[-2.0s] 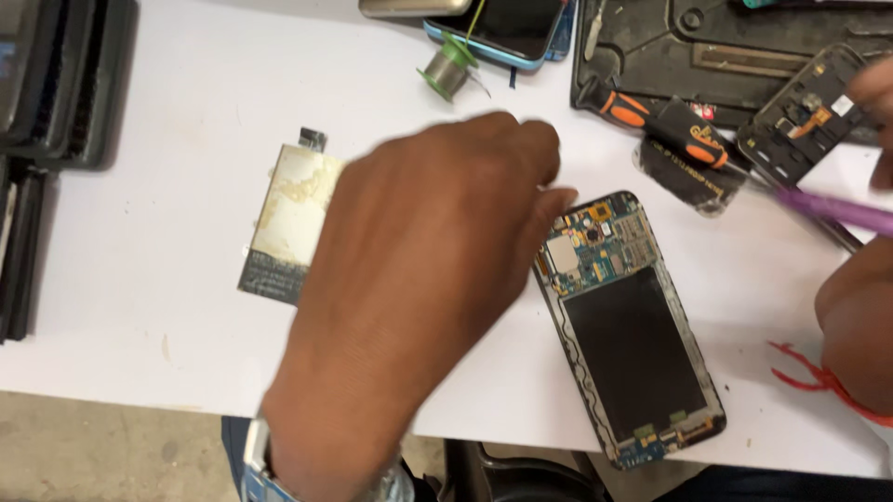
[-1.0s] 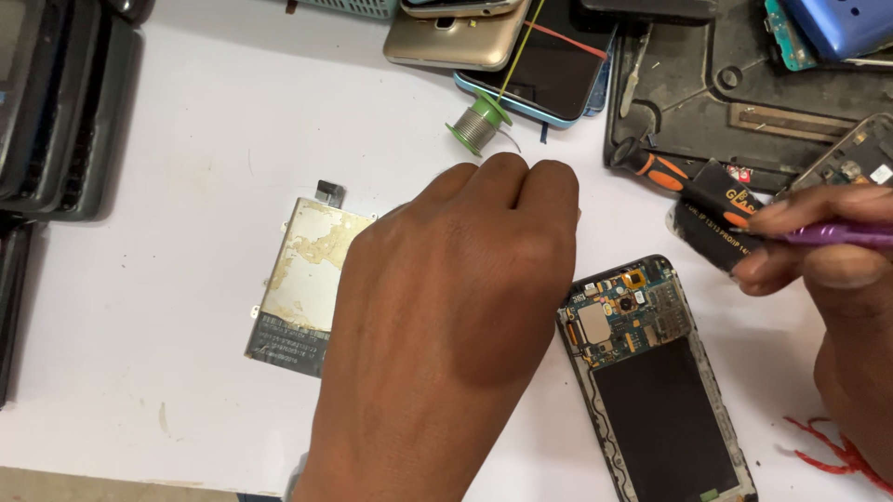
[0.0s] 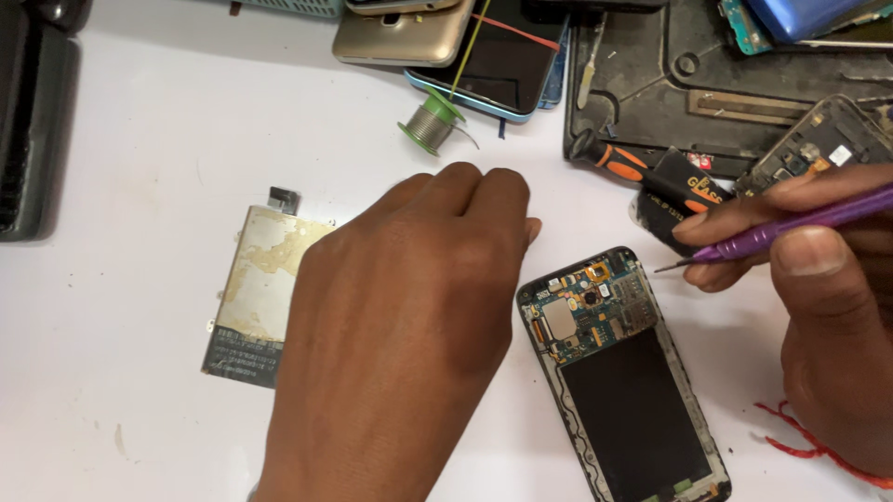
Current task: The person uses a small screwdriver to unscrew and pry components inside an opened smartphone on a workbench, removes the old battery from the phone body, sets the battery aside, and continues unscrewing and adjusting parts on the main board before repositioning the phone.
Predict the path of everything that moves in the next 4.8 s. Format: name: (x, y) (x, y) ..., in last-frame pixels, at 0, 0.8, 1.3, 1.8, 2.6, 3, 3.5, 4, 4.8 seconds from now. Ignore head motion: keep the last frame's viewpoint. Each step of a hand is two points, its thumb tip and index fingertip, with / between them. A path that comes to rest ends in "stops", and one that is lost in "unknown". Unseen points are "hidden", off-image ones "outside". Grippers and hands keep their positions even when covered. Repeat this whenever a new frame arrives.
purple precision screwdriver: (790, 229) (844, 207) (853, 208) (859, 216) outside (873, 299) (687, 322) (661, 329) outside
opened smartphone with exposed circuit board: (622, 386) (622, 386) (622, 386) (622, 397) (655, 431) (649, 421) stops
left hand: (526, 224)/(489, 246) (528, 242)/(499, 246) (531, 237)/(496, 245) (552, 285)/(529, 277) (656, 312)/(612, 286) (651, 310)/(614, 285) (606, 237)/(573, 239) (592, 226)/(561, 233) (589, 199)/(552, 209)
right hand: (804, 233)/(787, 205) (822, 219)/(783, 194) (853, 225)/(799, 187) (819, 229)/(826, 198) outside (862, 310)/(824, 283) (675, 375)/(671, 327) (659, 358)/(647, 325) (844, 132)/(854, 139)

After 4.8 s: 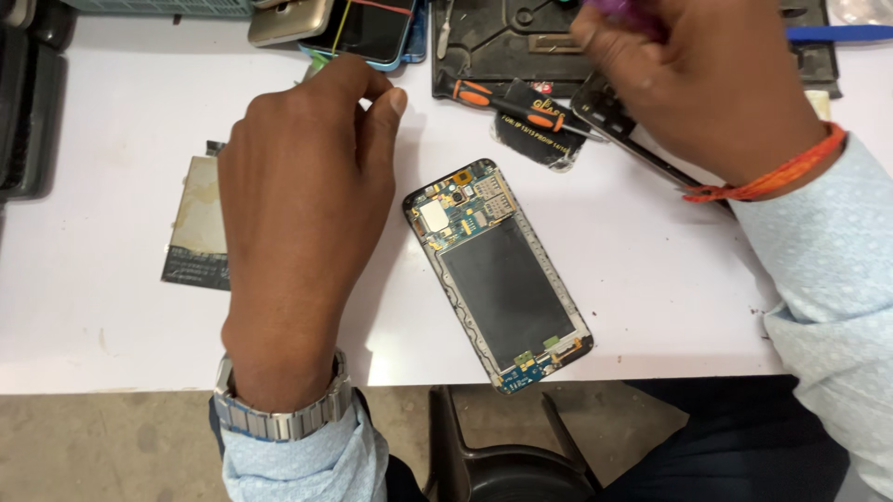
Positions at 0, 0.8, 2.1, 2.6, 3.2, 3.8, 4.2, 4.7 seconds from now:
purple precision screwdriver: (621, 14) (605, 24) (576, 121) (558, 165) (540, 255) (595, 151) (532, 168) (564, 206)
opened smartphone with exposed circuit board: (498, 275) (498, 275) (498, 275) (498, 275) (498, 275) (470, 253) (438, 239) (416, 225)
left hand: (394, 90)/(380, 106) (400, 93)/(382, 110) (427, 116)/(407, 126) (431, 120)/(408, 130) (441, 127)/(408, 135) (447, 231)/(389, 186) (444, 203)/(401, 206) (473, 270)/(478, 250)
right hand: (589, 29)/(605, 36) (589, 32)/(581, 30) (573, 45)/(551, 88) (571, 108)/(560, 147) (529, 289)/(563, 268) (622, 69)/(607, 100) (574, 135)/(536, 137) (527, 217)/(531, 189)

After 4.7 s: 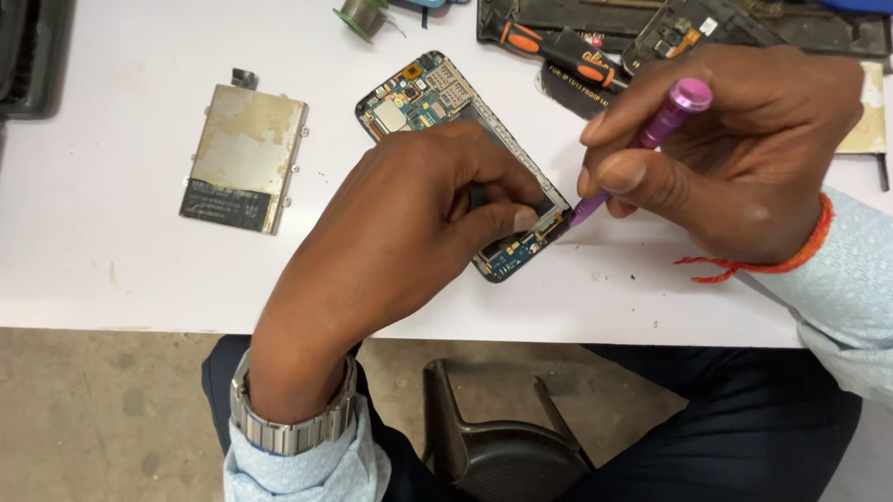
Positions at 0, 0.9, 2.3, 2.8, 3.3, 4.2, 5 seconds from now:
purple precision screwdriver: (642, 144) (638, 164) (600, 177) (608, 186) (623, 183) (616, 170) (601, 189)
opened smartphone with exposed circuit board: (467, 165) (472, 162) (474, 152) (470, 142) (471, 136) (471, 144) (451, 122)
left hand: (528, 215)/(532, 195) (537, 220)/(544, 202) (561, 227)/(587, 218) (576, 241)/(570, 200) (578, 237)/(569, 208) (602, 240)/(626, 191) (581, 236)/(545, 200)
right hand: (603, 151)/(601, 128) (589, 191)/(601, 153) (597, 188)/(549, 130) (603, 180)/(575, 137) (607, 199)/(629, 128) (632, 161)/(589, 93) (588, 200)/(577, 117)

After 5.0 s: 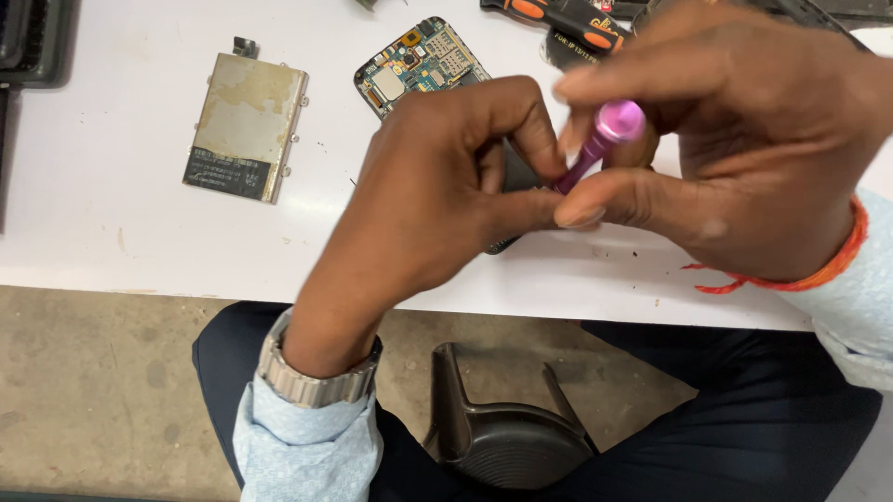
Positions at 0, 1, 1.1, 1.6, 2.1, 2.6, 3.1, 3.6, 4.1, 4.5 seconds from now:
purple precision screwdriver: (593, 151) (609, 138) (612, 133) (712, 38) (732, 15) (728, 17) (668, 17) (618, 108) (610, 67) outside
opened smartphone with exposed circuit board: (446, 86) (455, 116) (454, 114) (458, 112) (468, 139) stops
left hand: (578, 206)/(542, 169) (537, 235)/(533, 196) (550, 232)/(546, 196) (545, 216)/(533, 210) (579, 133)/(538, 139) (597, 125)/(571, 117) (475, 43)/(449, 48) outside/(187, 40) outside/(176, 28) outside/(200, 16)
right hand: (581, 164)/(567, 72) (564, 157)/(553, 84) (568, 151)/(554, 82) outside outside/(778, 14) outside/(768, 2) (629, 53)/(619, 59) (583, 163)/(576, 132) (583, 99)/(588, 84) outside

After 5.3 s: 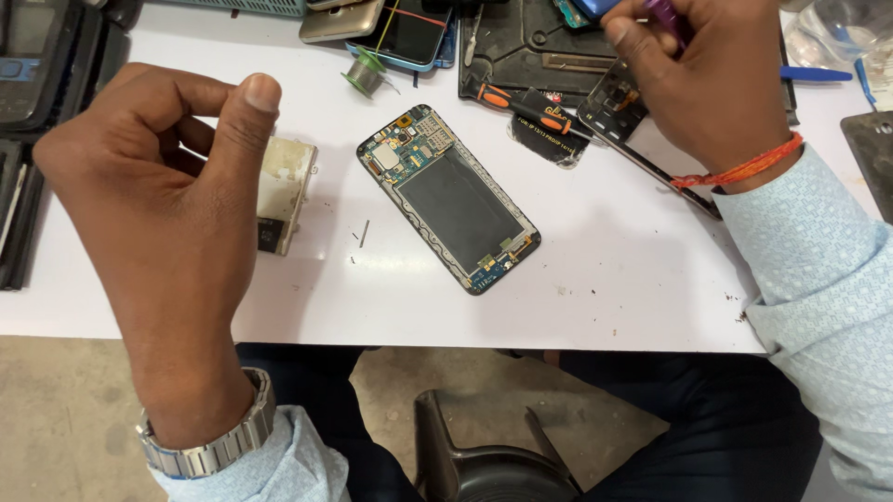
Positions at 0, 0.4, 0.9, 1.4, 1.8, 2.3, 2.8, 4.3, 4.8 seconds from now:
purple precision screwdriver: (667, 17) (686, 98) (565, 175) (557, 199) (547, 206) (519, 215) (534, 223) (530, 242) (526, 223)
left hand: (278, 72)/(256, 118) (435, 196)/(416, 192) (470, 221)/(469, 202) (446, 203)/(441, 191) (460, 231)/(472, 207) (502, 269)/(516, 268) (513, 276)/(514, 255) (516, 279)/(508, 247) (503, 257)/(520, 230)
right hand: (612, 19)/(620, 25) (753, 25)/(662, 85) (542, 195)/(534, 177) (533, 225)/(527, 211) (534, 236)/(507, 212) (507, 276)/(481, 218) (523, 234)/(514, 187) (528, 243)/(518, 208) (511, 253)/(520, 179)

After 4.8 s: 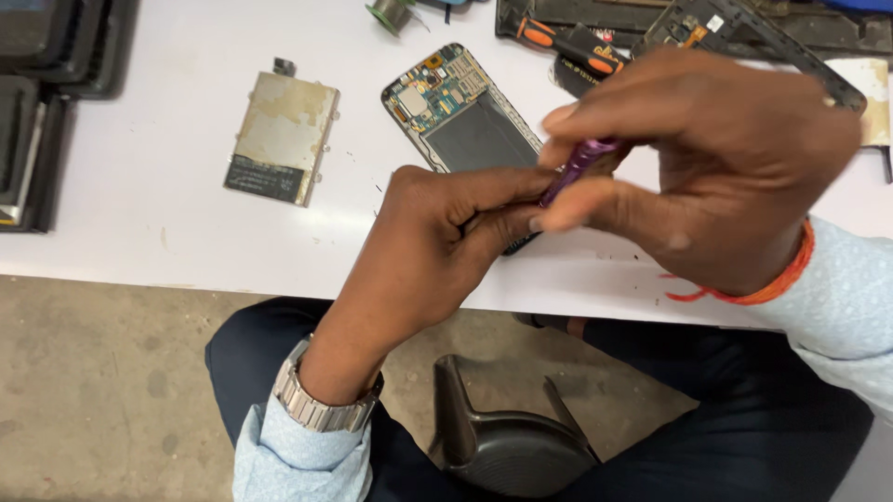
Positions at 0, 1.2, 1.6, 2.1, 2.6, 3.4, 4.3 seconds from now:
purple precision screwdriver: (575, 167) (556, 186) (554, 198) (556, 184) (554, 184) (568, 202) (579, 192)
left hand: (541, 212)/(562, 181) (549, 238)/(518, 202) (536, 242)/(513, 211) (543, 228)/(511, 200) (551, 241)/(521, 213) (547, 236)/(534, 208) (541, 239)/(536, 205)
right hand: (556, 202)/(571, 113) (546, 189)/(530, 116) (533, 228)/(525, 128) (543, 213)/(546, 108) (554, 214)/(566, 162) (508, 217)/(524, 118) (580, 203)/(565, 120)

